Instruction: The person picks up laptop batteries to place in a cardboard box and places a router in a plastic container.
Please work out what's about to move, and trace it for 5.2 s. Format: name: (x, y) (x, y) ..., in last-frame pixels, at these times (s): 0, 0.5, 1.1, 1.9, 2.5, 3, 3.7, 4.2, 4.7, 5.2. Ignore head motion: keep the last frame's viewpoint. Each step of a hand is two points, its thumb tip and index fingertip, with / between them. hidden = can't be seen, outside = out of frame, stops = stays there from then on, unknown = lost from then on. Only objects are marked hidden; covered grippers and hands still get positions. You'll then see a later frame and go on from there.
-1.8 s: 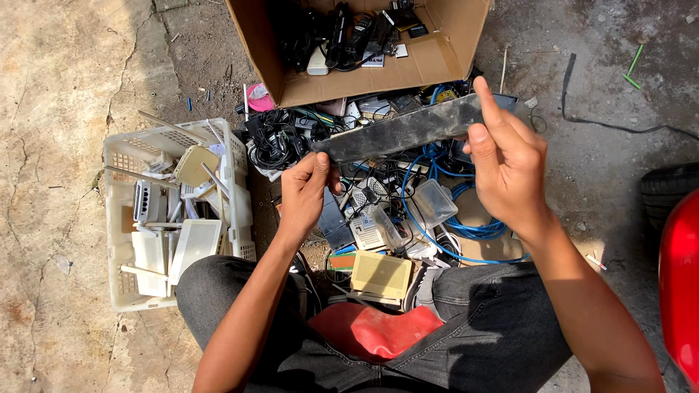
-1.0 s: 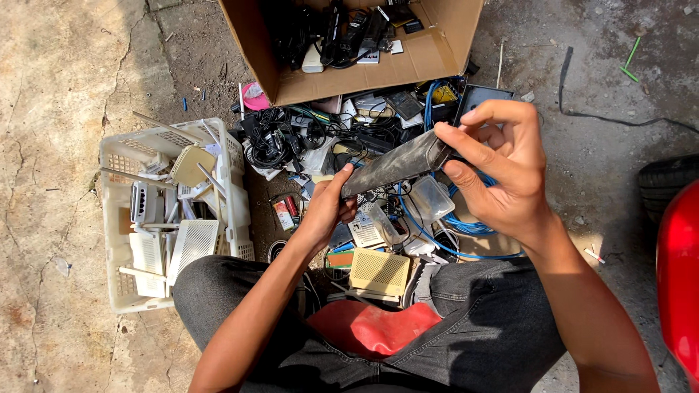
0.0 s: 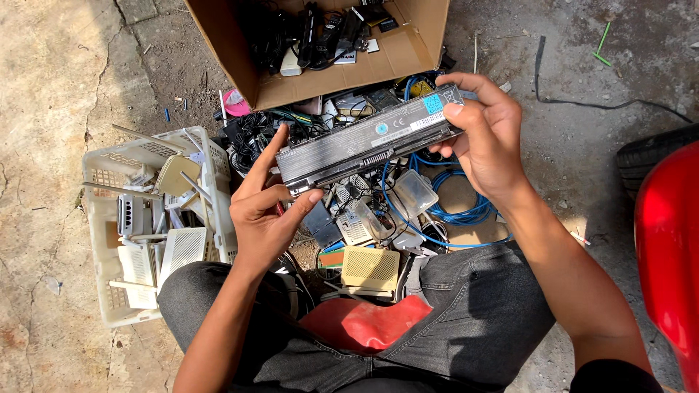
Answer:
dusty black laptop battery: (369, 140) (367, 149) (367, 140) (358, 137) (355, 154) (345, 161) (326, 183) (325, 160) (315, 148) (326, 141)
left hand: (318, 189)/(290, 212) (316, 200)/(274, 215) (309, 184)/(282, 147) (313, 175)/(295, 147) (328, 177)/(298, 144) (326, 183)/(301, 142) (273, 145)/(271, 135) (259, 144)/(257, 123) (264, 154)/(251, 125) (291, 141)/(280, 115)
right hand: (448, 106)/(439, 84) (447, 102)/(436, 92) (465, 115)/(443, 89) (425, 103)/(405, 112) (403, 136)/(387, 135) (383, 139)/(370, 139) (385, 242)/(375, 229) (381, 206)/(368, 191) (370, 184)/(367, 129) (361, 172)/(367, 142)

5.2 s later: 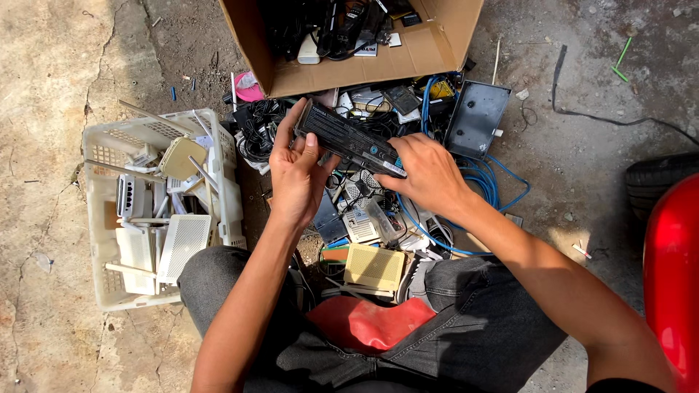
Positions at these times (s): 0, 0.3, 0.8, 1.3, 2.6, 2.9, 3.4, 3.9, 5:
dusty black laptop battery: (352, 140) (367, 120) (371, 39) (362, 18) (372, 5) stops
black Toshiba laptop battery: hidden hidden (376, 137) (376, 137) (376, 137) (376, 137) (376, 137) (383, 144) (391, 194)
left hand: (312, 136)/(303, 108) (344, 119)/(343, 99) (365, 126)/(376, 122) (339, 85)/(348, 81) (342, 139)/(351, 136) (357, 169)/(358, 168) (376, 149)/(379, 141) (375, 139)/(380, 137) (347, 171)/(344, 163)
right hand: (380, 173)/(388, 143) (375, 172)/(391, 142) (359, 76)/(393, 73) (354, 53)/(371, 51) (381, 161)/(382, 152) (410, 213)/(403, 200) (416, 240)/(402, 222) (411, 239)/(400, 219) (424, 194)/(419, 138)

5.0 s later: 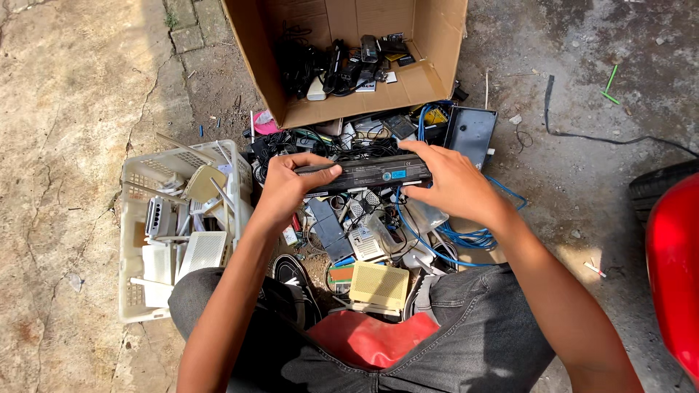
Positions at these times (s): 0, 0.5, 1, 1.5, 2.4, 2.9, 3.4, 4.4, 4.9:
black Toshiba laptop battery: (366, 174) (358, 156) (372, 151) (362, 149) (360, 145) (357, 148) (351, 156) (363, 166) (377, 171)
left hand: (338, 169)/(336, 163) (319, 186)/(296, 148) (322, 185)/(309, 159) (306, 162)/(309, 151) (303, 165)/(295, 136) (313, 171)/(298, 133) (291, 150)/(299, 138) (318, 165)/(322, 159) (360, 180)/(377, 228)
right hand: (406, 188)/(400, 141) (404, 180)/(405, 138) (412, 167)/(419, 127) (421, 145)/(420, 165) (425, 162)/(416, 132) (432, 132)/(415, 129) (410, 168)/(411, 141) (400, 174)/(408, 139) (417, 146)/(411, 120)

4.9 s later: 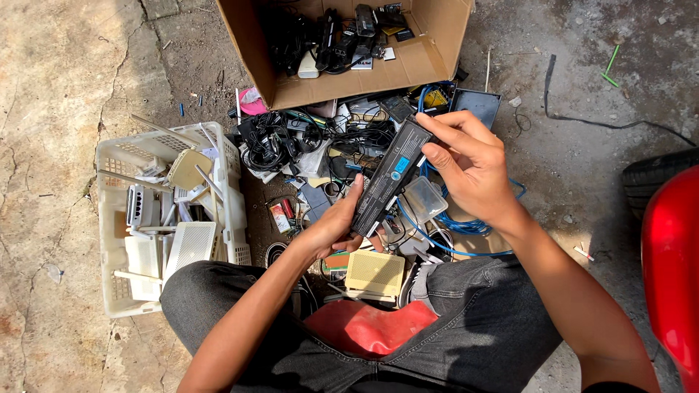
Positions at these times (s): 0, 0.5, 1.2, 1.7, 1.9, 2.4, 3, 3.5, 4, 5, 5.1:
black Toshiba laptop battery: (391, 176) (380, 179) (382, 178) (386, 167) (381, 160) (345, 155) (381, 169) (388, 161) stops
left hand: (364, 175)/(380, 224) (358, 185)/(345, 241) (361, 183)/(351, 232) (362, 188)/(371, 198) (356, 187)/(370, 194) (358, 189)/(342, 174) (351, 202)/(362, 177) (336, 187)/(324, 156) (341, 189)/(326, 159) stops
right hand: (430, 143)/(425, 114) (418, 143)/(413, 106) (417, 145)/(418, 101) (417, 144)/(425, 91) (406, 158)/(408, 108) (367, 211)/(364, 154) (381, 176)/(375, 174) (390, 183)/(387, 178) stops

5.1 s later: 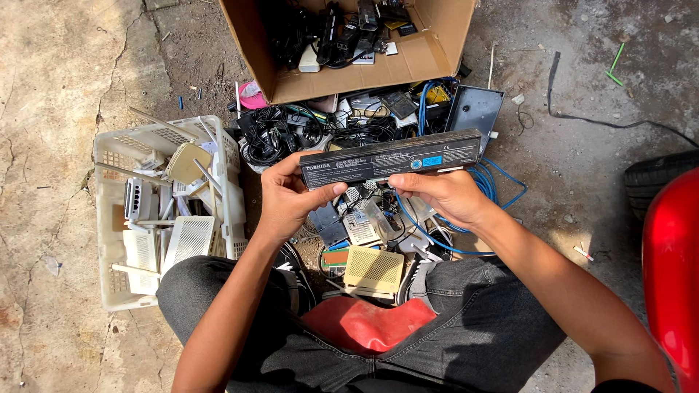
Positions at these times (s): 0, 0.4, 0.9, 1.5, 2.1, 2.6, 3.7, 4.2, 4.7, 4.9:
black Toshiba laptop battery: (390, 159) (390, 159) (386, 154) (379, 149) (364, 151) (357, 146) (368, 66) (362, 59) (356, 52) hidden
left hand: (344, 187)/(329, 156) (343, 187)/(328, 155) (335, 184)/(323, 155) (326, 171)/(316, 141) (316, 155)/(306, 135) (318, 124)/(313, 115) (352, 114)/(356, 110) (348, 112)/(351, 109) (348, 114)/(351, 111) (346, 120)/(353, 117)
right hand: (393, 181)/(393, 175) (393, 182)/(393, 176) (408, 163)/(404, 168) (463, 107)/(410, 145) (412, 158)/(412, 128) (383, 177)/(390, 150) (360, 75)/(377, 70) unknown

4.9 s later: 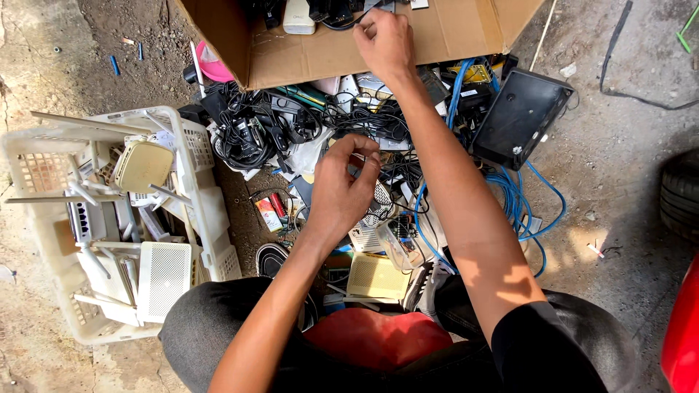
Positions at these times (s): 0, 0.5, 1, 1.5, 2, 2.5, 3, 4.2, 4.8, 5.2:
yellowed router with two antennas: (378, 277) (378, 277) (378, 277) (378, 277) (378, 277) (384, 275) (352, 279) outside outside (454, 386)
left hand: (371, 162)/(379, 154) (374, 206)/(377, 194) (356, 212)/(358, 201) (362, 208)/(361, 198) (366, 257)/(362, 243) (379, 269)/(370, 250) (356, 249)/(327, 240) (319, 361)/(382, 292) (286, 291)/(313, 256) (314, 287)/(334, 254)
right hand: (358, 29)/(358, 34) (378, 145)/(385, 156) (419, 274)/(421, 272) (439, 290)/(439, 275) (417, 329)/(432, 330) (418, 307)/(430, 319) (429, 297)/(447, 296) (519, 365)/(535, 313) (500, 386)/(564, 299) (504, 350)/(544, 264)

